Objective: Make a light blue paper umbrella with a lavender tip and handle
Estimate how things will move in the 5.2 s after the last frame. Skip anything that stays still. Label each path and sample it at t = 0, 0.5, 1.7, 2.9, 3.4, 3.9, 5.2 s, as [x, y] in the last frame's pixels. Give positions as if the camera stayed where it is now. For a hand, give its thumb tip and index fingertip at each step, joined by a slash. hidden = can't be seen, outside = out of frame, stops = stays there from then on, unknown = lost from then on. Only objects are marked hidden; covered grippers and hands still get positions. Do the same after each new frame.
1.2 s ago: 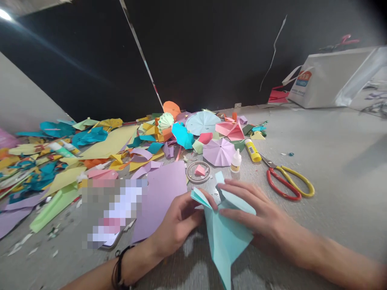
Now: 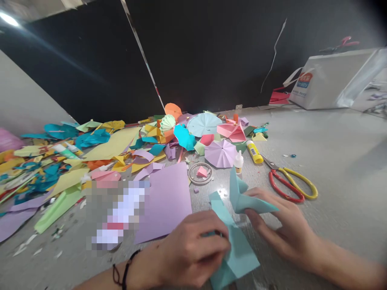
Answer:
light blue paper sheet: [247, 200] [226, 232] [227, 213] [218, 213] [222, 209] [223, 211] [223, 214]
light blue paper offcut: [236, 248] [242, 276] stops
left hand: [224, 249]/[231, 255] [233, 248]/[234, 211] [233, 238]/[226, 194] [206, 189]/[203, 195] [220, 211]/[222, 197] [230, 218]/[230, 237] [231, 229]/[226, 230]
right hand: [251, 211]/[245, 216] [250, 215]/[227, 213] [227, 221]/[232, 233] [233, 229]/[227, 232] [228, 216]/[218, 220] [239, 238]/[231, 242] [286, 181]/[293, 192]

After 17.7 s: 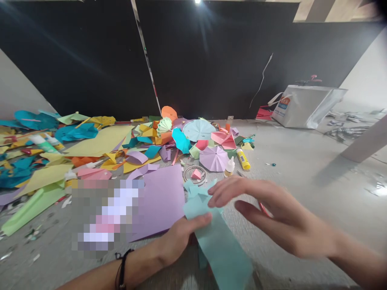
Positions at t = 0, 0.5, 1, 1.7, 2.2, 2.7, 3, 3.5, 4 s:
light blue paper sheet: [219, 242] [215, 224] [213, 211] [220, 197] [224, 192] [218, 214] [223, 222] [227, 212] [221, 227]
light blue paper offcut: [198, 195] [198, 195] [198, 195] [198, 195] [198, 195] [198, 195] [198, 195] [197, 183] [190, 133]
right hand: [238, 214]/[220, 214] [220, 219]/[208, 209] [224, 232]/[212, 201] [244, 206]/[234, 193] [246, 196]/[236, 191] [244, 221]/[229, 219] [250, 215]/[231, 216] [249, 212]/[232, 216] [247, 229]/[233, 234]

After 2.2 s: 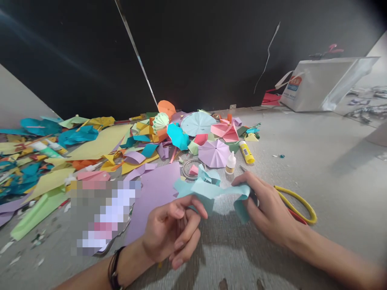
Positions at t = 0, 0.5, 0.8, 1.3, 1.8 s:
light blue paper sheet: [221, 193] [217, 215] [223, 224] [228, 212] [220, 230]
light blue paper offcut: [189, 189] [189, 189] [189, 189] [191, 184] [182, 129]
left hand: [186, 217]/[205, 219] [208, 268]/[209, 272] [210, 259]/[229, 259] [187, 199]/[199, 186] [180, 146]/[186, 132]
right hand: [247, 196]/[236, 192] [246, 223]/[229, 221] [254, 215]/[232, 217] [252, 212]/[233, 217] [250, 233]/[234, 238]

